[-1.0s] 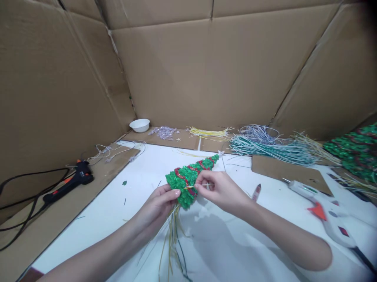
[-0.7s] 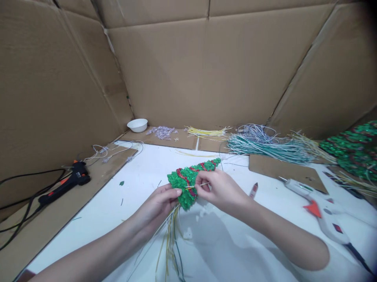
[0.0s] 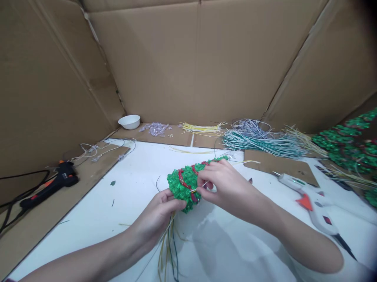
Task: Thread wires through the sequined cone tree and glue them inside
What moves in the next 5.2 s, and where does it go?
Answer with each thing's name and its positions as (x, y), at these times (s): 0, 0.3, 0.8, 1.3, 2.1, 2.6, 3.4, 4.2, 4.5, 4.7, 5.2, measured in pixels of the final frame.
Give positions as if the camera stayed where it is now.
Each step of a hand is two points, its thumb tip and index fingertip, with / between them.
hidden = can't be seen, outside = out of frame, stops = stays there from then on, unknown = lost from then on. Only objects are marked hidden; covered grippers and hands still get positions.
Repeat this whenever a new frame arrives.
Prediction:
green sequined cone tree with red trim: (190, 182) (188, 180) (191, 184) (191, 187) (189, 187) (187, 187) (191, 191) stops
thin pale yellow wire: (198, 188) (197, 191) (200, 189) (194, 181) (192, 181) (190, 183) (199, 182) (198, 179) (197, 177) (199, 180) (196, 182)
left hand: (189, 203)/(194, 189) (187, 196)/(192, 186) (192, 199)/(199, 188) (193, 201)/(200, 189) (193, 201)/(200, 190) (192, 202)/(200, 193) (192, 190)/(194, 193) (187, 180)/(197, 180) (187, 180)/(198, 181) stops
right hand: (202, 187)/(206, 193) (200, 191)/(204, 197) (203, 189)/(207, 194) (197, 181)/(198, 187) (193, 179)/(196, 184) (194, 181)/(197, 188) (206, 181)/(206, 189) (196, 179)/(199, 186) (196, 180)/(197, 179) (199, 180)/(203, 185) (200, 178)/(199, 177)

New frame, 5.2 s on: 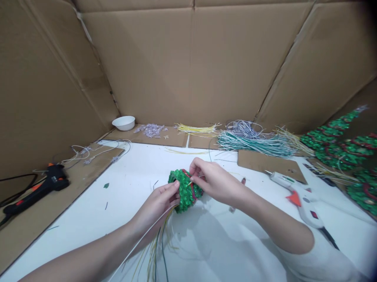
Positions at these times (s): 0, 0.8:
thin pale yellow wire: (191, 183) (199, 182)
right hand: (195, 178)/(194, 177) (209, 176)/(213, 183)

